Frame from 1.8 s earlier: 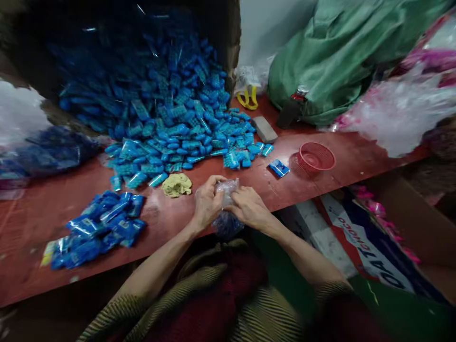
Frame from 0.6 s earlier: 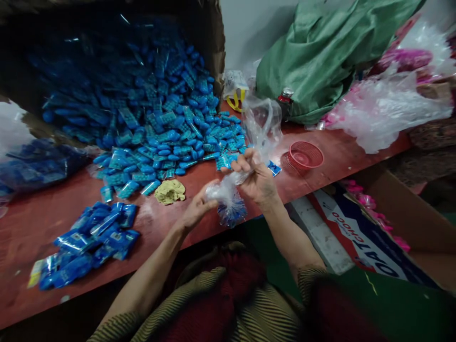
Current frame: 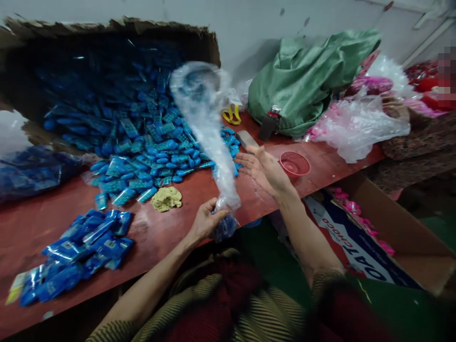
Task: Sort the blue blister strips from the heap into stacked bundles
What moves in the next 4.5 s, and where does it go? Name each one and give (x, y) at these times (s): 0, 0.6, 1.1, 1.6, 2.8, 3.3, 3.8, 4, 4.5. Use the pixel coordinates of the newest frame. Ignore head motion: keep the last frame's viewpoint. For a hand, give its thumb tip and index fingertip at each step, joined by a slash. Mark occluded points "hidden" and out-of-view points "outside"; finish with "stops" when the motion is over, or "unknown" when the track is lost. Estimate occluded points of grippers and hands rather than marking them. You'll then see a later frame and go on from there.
clear plastic bag: (212, 143) (296, 181) (258, 176) (247, 171) (232, 150) (215, 181) (226, 206) (220, 222) (212, 240)
left hand: (230, 211)/(227, 210) (227, 223)/(224, 221) (229, 208)/(225, 215) (212, 212)/(215, 187) (187, 197)/(183, 197) (198, 171)/(211, 164) (229, 216)/(220, 216) (204, 220)/(222, 235) (206, 196)/(203, 202)
right hand: (255, 147)/(244, 147) (262, 174)/(253, 181) (248, 193)/(243, 193) (243, 191)/(247, 186) (270, 151)/(263, 152) (257, 188)/(252, 188) (250, 205)/(254, 167) (231, 209)/(231, 173) (223, 238)/(215, 235)

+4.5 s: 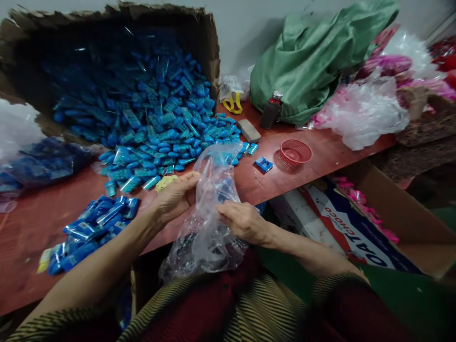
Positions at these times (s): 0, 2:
clear plastic bag: (209, 219) (169, 170)
left hand: (203, 179)/(201, 184) (161, 128)/(157, 130)
right hand: (219, 217)/(213, 215) (247, 118)/(240, 115)

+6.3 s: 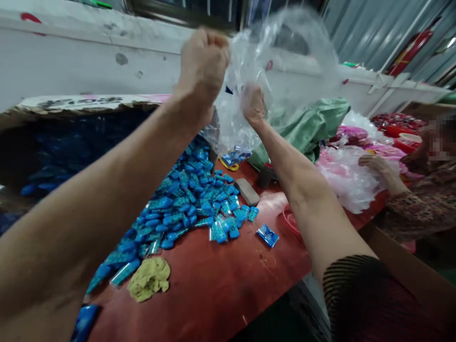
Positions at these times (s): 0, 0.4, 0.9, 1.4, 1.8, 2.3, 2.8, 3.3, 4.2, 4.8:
clear plastic bag: (264, 81) (255, 150) stops
bundle of flat blue packets: (222, 175) (222, 167) (214, 252) (204, 296) (197, 315) (187, 324) (182, 326) (201, 307) (208, 302) outside
left hand: (231, 63)/(237, 55) (202, 175)/(201, 174) (202, 250)/(208, 244) (203, 304)/(199, 288) (191, 311)/(189, 322) (181, 321)/(180, 327) (179, 327)/(183, 313) (201, 316)/(196, 308) (207, 302)/(200, 297) (203, 334)/(200, 327)

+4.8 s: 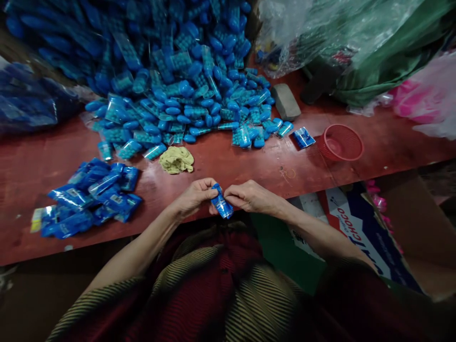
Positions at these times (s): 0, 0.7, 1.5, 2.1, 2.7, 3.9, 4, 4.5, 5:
bundle of flat blue packets: (222, 201) (202, 178) (211, 175) (212, 182) (213, 187) (214, 193) (214, 193) (209, 184) (209, 184)
left hand: (222, 193)/(217, 192) (199, 170)/(196, 171) (208, 178)/(201, 170) (208, 184)/(201, 169) (214, 184)/(210, 181) (215, 182)/(219, 189) (214, 182)/(219, 189) (205, 182)/(202, 177) (206, 190)/(206, 183)
right hand: (226, 198)/(227, 202) (244, 208)/(245, 214) (223, 182)/(218, 172) (233, 188)/(217, 179) (216, 182)/(214, 176) (221, 176)/(224, 187) (220, 175)/(224, 188) (225, 177)/(223, 175) (217, 183)/(215, 179)

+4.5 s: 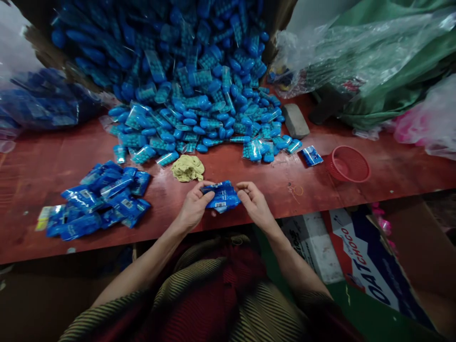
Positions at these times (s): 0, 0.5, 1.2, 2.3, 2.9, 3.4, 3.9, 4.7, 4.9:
bundle of flat blue packets: (222, 196) (221, 196) (224, 196) (219, 196) (222, 203) (223, 210) (219, 205) (215, 202) (214, 203)
left hand: (219, 193)/(214, 187) (218, 202)/(219, 194) (210, 203)/(209, 197) (215, 196)/(213, 191) (213, 215)/(214, 215) (211, 217)/(217, 221) (207, 198)/(213, 193) (207, 193)/(216, 195) (213, 197)/(214, 194)
right hand: (238, 190)/(235, 188) (229, 195)/(227, 190) (232, 192)/(232, 179) (229, 204)/(231, 178) (236, 197)/(231, 191) (226, 210)/(225, 183) (222, 204)/(227, 178) (228, 208)/(220, 209) (234, 210)/(223, 212)

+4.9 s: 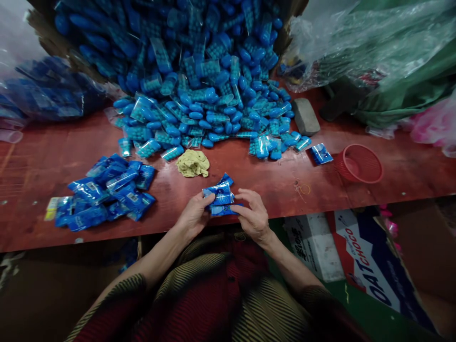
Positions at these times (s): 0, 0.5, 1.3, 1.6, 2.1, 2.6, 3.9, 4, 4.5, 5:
bundle of flat blue packets: (219, 199) (217, 200) (210, 194) (206, 193) (190, 190) (196, 190) (194, 194) (194, 194) (196, 193) (199, 194)
small stack of blue packets: hidden hidden hidden (221, 193) (215, 198) (223, 184) (209, 196) (208, 195) (211, 193) hidden
left hand: (218, 193)/(219, 191) (219, 198)/(219, 194) (211, 192)/(206, 189) (206, 193)/(201, 190) (191, 190)/(187, 187) (191, 191)/(186, 182) (202, 193)/(201, 203) (201, 193)/(201, 205) (203, 191)/(205, 198) (202, 192)/(204, 197)
right hand: (239, 207)/(228, 209) (243, 180)/(233, 175) (234, 183)/(230, 172) (240, 175)/(239, 165) (223, 191)/(220, 184) (230, 182)/(229, 185) (208, 193)/(211, 194) (209, 191)/(210, 191) (206, 193)/(207, 201) (212, 185)/(213, 201)

